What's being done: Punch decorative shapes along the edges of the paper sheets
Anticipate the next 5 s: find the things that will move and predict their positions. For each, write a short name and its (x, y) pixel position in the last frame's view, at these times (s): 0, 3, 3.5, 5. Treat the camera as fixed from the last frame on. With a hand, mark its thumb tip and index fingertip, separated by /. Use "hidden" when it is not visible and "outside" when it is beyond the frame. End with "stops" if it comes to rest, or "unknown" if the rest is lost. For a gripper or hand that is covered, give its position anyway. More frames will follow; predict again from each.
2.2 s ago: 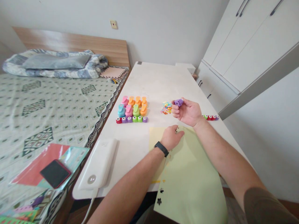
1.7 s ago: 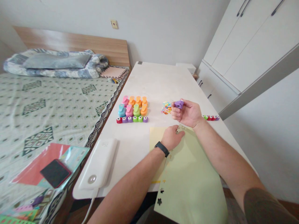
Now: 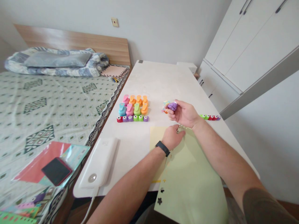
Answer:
small purple paper punch: (172, 106) (119, 125) stops
small green paper punch: (202, 116) (202, 116) (202, 116) (192, 121)
pale green paper sheet: (191, 182) (189, 181) (187, 178) (192, 172)
right hand: (173, 101)/(168, 109) (170, 112)/(170, 105) (203, 117)/(202, 115) (188, 127)/(187, 120)

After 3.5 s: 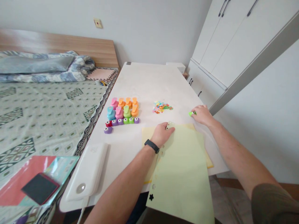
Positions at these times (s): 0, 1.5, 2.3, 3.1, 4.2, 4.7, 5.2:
small green paper punch: (191, 113) (181, 118) (180, 116) (180, 116) (179, 120) stops
pale green paper sheet: (180, 174) (184, 167) (183, 165) (183, 164) (181, 165) stops
right hand: (192, 114)/(192, 113) (178, 124)/(177, 118) (178, 123)/(177, 116) (177, 123)/(177, 116) (177, 126)/(176, 119) (177, 126)/(175, 121) (178, 126)/(175, 122)

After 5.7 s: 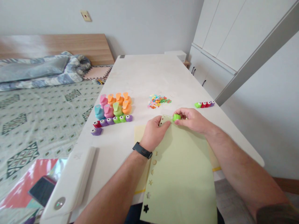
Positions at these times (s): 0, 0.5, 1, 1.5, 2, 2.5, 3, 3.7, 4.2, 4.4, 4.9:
small green paper punch: (177, 117) (176, 118) (176, 119) (175, 120) (175, 120) (175, 121) (175, 121) stops
pale green paper sheet: (180, 171) (180, 172) (181, 174) (181, 175) (181, 175) (180, 175) (179, 176) (179, 177) stops
left hand: (172, 122)/(170, 124) (175, 123)/(171, 122) (175, 121)/(171, 123) (172, 121)/(170, 124) (172, 121)/(170, 124) (172, 121)/(170, 124) (173, 121)/(170, 123) (178, 127)/(172, 121) stops
right hand: (175, 123)/(173, 118) (174, 124)/(173, 119) (174, 126)/(173, 122) (174, 127)/(172, 121) (174, 127)/(172, 121) (174, 127)/(173, 122) (174, 127)/(172, 123) stops

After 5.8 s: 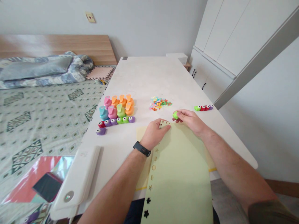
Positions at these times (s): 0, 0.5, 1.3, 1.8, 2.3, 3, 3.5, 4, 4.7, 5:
small green paper punch: (176, 115) (176, 113) (168, 103) (157, 102) (111, 129) stops
small green paper punch: (198, 108) (198, 108) (198, 108) (198, 108) (198, 108) (198, 108) (198, 108) (198, 108) (191, 105) (175, 116)
pale green paper sheet: (179, 172) (178, 172) (178, 175) (178, 176) (178, 184) (177, 185) (178, 184) (177, 177) (176, 174) (176, 174)
right hand: (177, 113)/(174, 115) (178, 110)/(174, 112) (166, 101)/(166, 105) (151, 107)/(153, 106) (106, 134)/(110, 128) (104, 134)/(108, 128) (102, 133)/(107, 125) (158, 109)/(159, 103) (192, 107)/(193, 105) (176, 119)/(178, 115)

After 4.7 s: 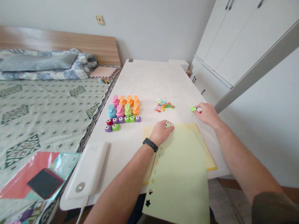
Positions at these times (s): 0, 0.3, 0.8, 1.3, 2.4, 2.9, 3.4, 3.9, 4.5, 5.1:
small green paper punch: (193, 109) (180, 118) (181, 121) stops
right hand: (194, 111)/(194, 109) (181, 120)/(182, 118) (181, 125)/(181, 118) (181, 126)/(180, 119) (181, 127)/(180, 118) (181, 126)/(183, 119) stops

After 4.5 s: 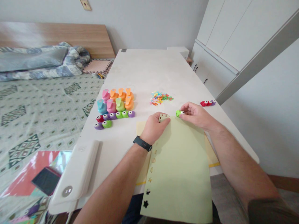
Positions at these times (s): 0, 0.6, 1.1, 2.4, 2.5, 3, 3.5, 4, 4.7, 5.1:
small green paper punch: (179, 113) (179, 114) (180, 115) (179, 117) (179, 118) (179, 118) (179, 118) (179, 118) (178, 120) (175, 122)
pale green paper sheet: (178, 166) (178, 166) (178, 166) (177, 166) (177, 166) (177, 166) (177, 167) (176, 167) (177, 170) (178, 175)
left hand: (170, 120)/(169, 120) (170, 120)/(168, 120) (171, 119)/(168, 120) (171, 119)/(170, 118) (171, 119)/(170, 118) (171, 119)/(170, 118) (171, 120)/(170, 118) (171, 120)/(170, 119) (179, 124)/(170, 111) (180, 129)/(176, 121)
right hand: (179, 117)/(181, 112) (179, 119)/(182, 113) (179, 121)/(179, 112) (178, 122)/(176, 116) (178, 123)/(176, 116) (178, 123)/(176, 118) (177, 124)/(176, 118) (177, 124)/(176, 120) (176, 125)/(174, 121) (177, 128)/(171, 123)

